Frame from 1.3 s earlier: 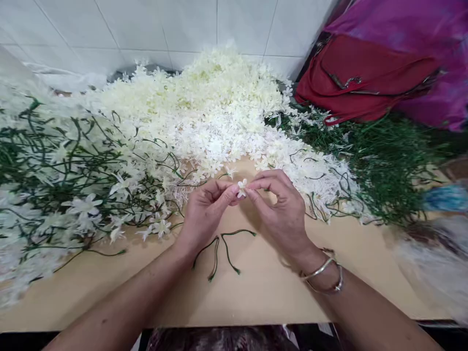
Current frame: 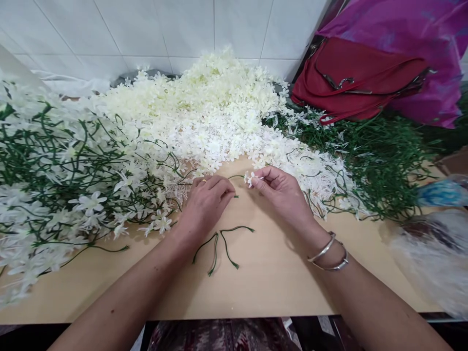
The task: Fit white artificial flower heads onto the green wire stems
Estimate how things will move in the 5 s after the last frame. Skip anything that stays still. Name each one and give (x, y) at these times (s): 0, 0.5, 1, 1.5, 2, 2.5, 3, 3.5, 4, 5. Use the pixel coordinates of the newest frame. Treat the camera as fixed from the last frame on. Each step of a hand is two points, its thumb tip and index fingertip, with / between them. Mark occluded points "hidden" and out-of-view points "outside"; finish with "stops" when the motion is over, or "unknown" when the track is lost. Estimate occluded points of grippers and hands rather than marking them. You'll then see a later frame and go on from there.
forked green stem with white flower: (231, 179) (235, 187) (236, 196) (229, 208) (230, 209) (230, 205) (228, 208) (229, 207) hidden hidden
white artificial flower head: (250, 179) (256, 179) (246, 186) (242, 188) (239, 190) (240, 192) (240, 189) (239, 183) hidden hidden
left hand: (232, 192)/(233, 195) (234, 186)/(238, 184) (238, 191)/(236, 189) (238, 192)/(238, 194) (236, 191)/(235, 195) (238, 192)/(237, 192) (234, 189)/(236, 194) (234, 183)/(236, 188) unknown
right hand: (249, 178)/(252, 180) (257, 173)/(257, 173) (244, 184)/(246, 187) (238, 188)/(243, 191) (235, 185)/(240, 192) (240, 189)/(244, 192) (238, 187)/(240, 191) (239, 180)/(240, 181) (245, 184)/(245, 185) (245, 191)/(245, 197)

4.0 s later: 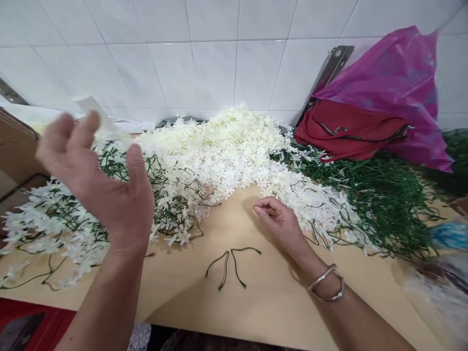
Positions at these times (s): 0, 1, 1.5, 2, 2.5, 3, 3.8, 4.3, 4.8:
bunch of white plastic stamens: (202, 208) (202, 208) (224, 203) (244, 200) (244, 193) stops
forked green wire stem: (211, 203) (211, 203) (223, 207) (237, 211) (252, 216) (230, 202) (241, 215) (243, 215) (237, 210)
forked green wire stem: (237, 255) (237, 255) (237, 255) (237, 255) (237, 255) (236, 255) (255, 235) stops
left hand: (149, 147)/(109, 111) (196, 202)/(196, 192) (212, 220)/(216, 214) (208, 222)/(214, 214) (245, 221)/(243, 199) (230, 195)/(232, 193) (239, 210)/(241, 208) (240, 210)/(244, 208) (231, 201)/(234, 201)
right hand: (254, 208)/(254, 210) (254, 215)/(254, 220) (205, 210)/(202, 199) (263, 198)/(255, 200) (268, 216)/(261, 216) (252, 241)/(254, 243) (273, 198)/(270, 203) (277, 188)/(270, 188) (247, 186)/(243, 192)

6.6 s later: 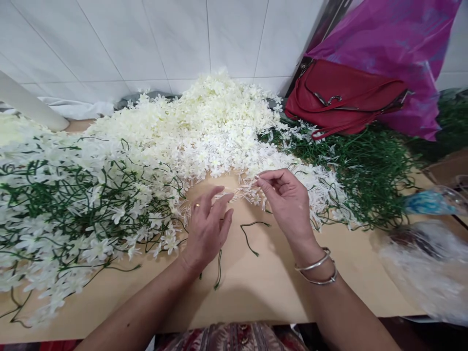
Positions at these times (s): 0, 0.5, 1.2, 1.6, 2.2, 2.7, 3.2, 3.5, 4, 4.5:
forked green wire stem: (218, 212) (210, 209) (210, 209) (210, 209) (210, 209) (224, 203) (224, 206) (225, 214) (222, 221) (223, 223)
white artificial flower head: hidden hidden (241, 186) (244, 188) (242, 191) (249, 186) (232, 202) (232, 204) (226, 206) (226, 204)
left hand: (229, 210)/(234, 195) (254, 198)/(256, 192) (244, 188)/(236, 191) (244, 192)/(243, 195) (237, 194)/(238, 193) (227, 219)/(228, 223) (224, 207)/(225, 205) (224, 205)/(223, 206) (222, 207)/(225, 210) (224, 206)/(227, 208)
right hand: (259, 180)/(261, 180) (276, 170)/(276, 169) (246, 186)/(246, 189) (244, 188)/(247, 191) (241, 190)/(244, 186) (251, 184)/(254, 183) (230, 200)/(232, 202) (229, 203)/(235, 206) (224, 204)/(228, 207) (223, 202)/(227, 205)

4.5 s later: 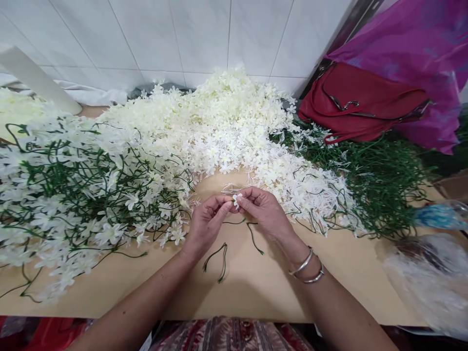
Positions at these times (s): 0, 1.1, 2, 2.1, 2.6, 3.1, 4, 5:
forked green wire stem: (232, 218) (233, 218) (232, 226) (233, 230) (230, 224) stops
white artificial flower head: (236, 200) (236, 204) (238, 213) stops
white artificial flower head: hidden hidden hidden hidden hidden (216, 180) (238, 185) (253, 186)
left hand: (234, 202)/(236, 204) (233, 204)/(234, 207) (231, 214)/(236, 213) (231, 211)/(235, 208) (246, 188)/(247, 178) (220, 179)/(215, 178) (241, 181)/(238, 184) (252, 184)/(253, 183)
right hand: (234, 197)/(236, 201) (235, 202)/(237, 203) (276, 177)/(271, 176) (276, 177)/(271, 181) (269, 179)/(267, 183) (237, 183)/(234, 184) (264, 181)/(262, 182) (254, 188)/(263, 188)

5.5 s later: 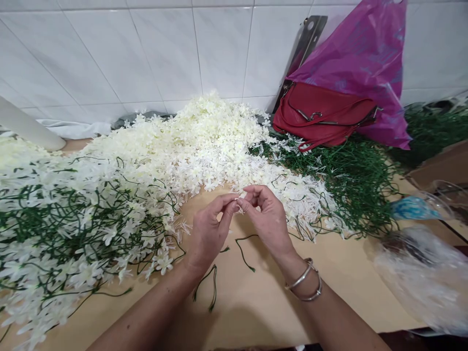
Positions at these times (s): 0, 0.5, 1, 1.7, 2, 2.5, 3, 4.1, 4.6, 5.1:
forked green wire stem: (224, 249) (224, 249) (224, 241) (216, 228) (216, 232) (216, 235) (217, 237) (218, 239) (209, 234) hidden
white artificial flower head: (226, 233) (226, 233) (236, 233) (234, 224) (236, 229) (236, 233) (235, 233) (237, 236) (230, 228) hidden
white artificial flower head: (241, 199) (247, 195) (246, 198) (238, 209) (231, 216) (227, 216) (224, 216) (226, 220) (218, 213) hidden
left hand: (236, 203)/(241, 198) (214, 235)/(218, 233) (227, 249)/(226, 248) (221, 216)/(221, 216) (222, 216)/(222, 219) (223, 217)/(223, 219) (222, 219)/(224, 222) (223, 221)/(225, 225) (213, 211)/(214, 212) (147, 208)/(105, 181)
right hand: (238, 199)/(244, 193) (245, 192)/(251, 195) (242, 195)/(246, 198) (236, 207)/(237, 212) (228, 213)/(231, 216) (224, 214)/(227, 217) (222, 215)/(226, 220) (222, 220)/(229, 222) (230, 214)/(232, 210) (241, 200)/(241, 203)

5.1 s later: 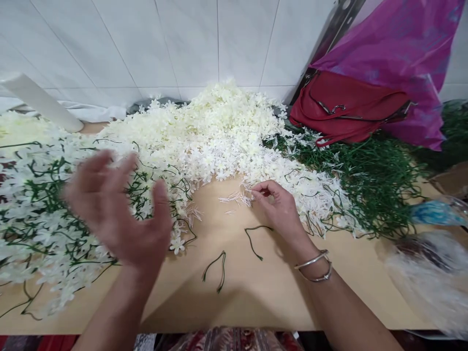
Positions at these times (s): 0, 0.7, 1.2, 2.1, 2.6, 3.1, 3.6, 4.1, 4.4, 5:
narrow forked green wire stem: (219, 262) (219, 262) (219, 262) (219, 262) (219, 262) (230, 251) (231, 218) stops
white artificial flower head: hidden (223, 171) (237, 192) (242, 196) (252, 189) (258, 188) (248, 192) (239, 203) (237, 203) (232, 206)
left hand: (166, 190)/(133, 158) (221, 169)/(223, 172) (236, 192)/(233, 191) (245, 204)/(248, 194) (219, 246)/(228, 239) (225, 228)/(228, 231) (233, 213)/(234, 212) (231, 205)/(229, 210) stops
right hand: (253, 190)/(253, 194) (252, 188)/(249, 190) (246, 195)/(241, 194) (244, 195)/(242, 190) (254, 188)/(256, 191) (257, 184)/(261, 185) (248, 191)/(251, 193) (237, 202)/(239, 206) (236, 201)/(237, 206) (230, 204)/(233, 209)

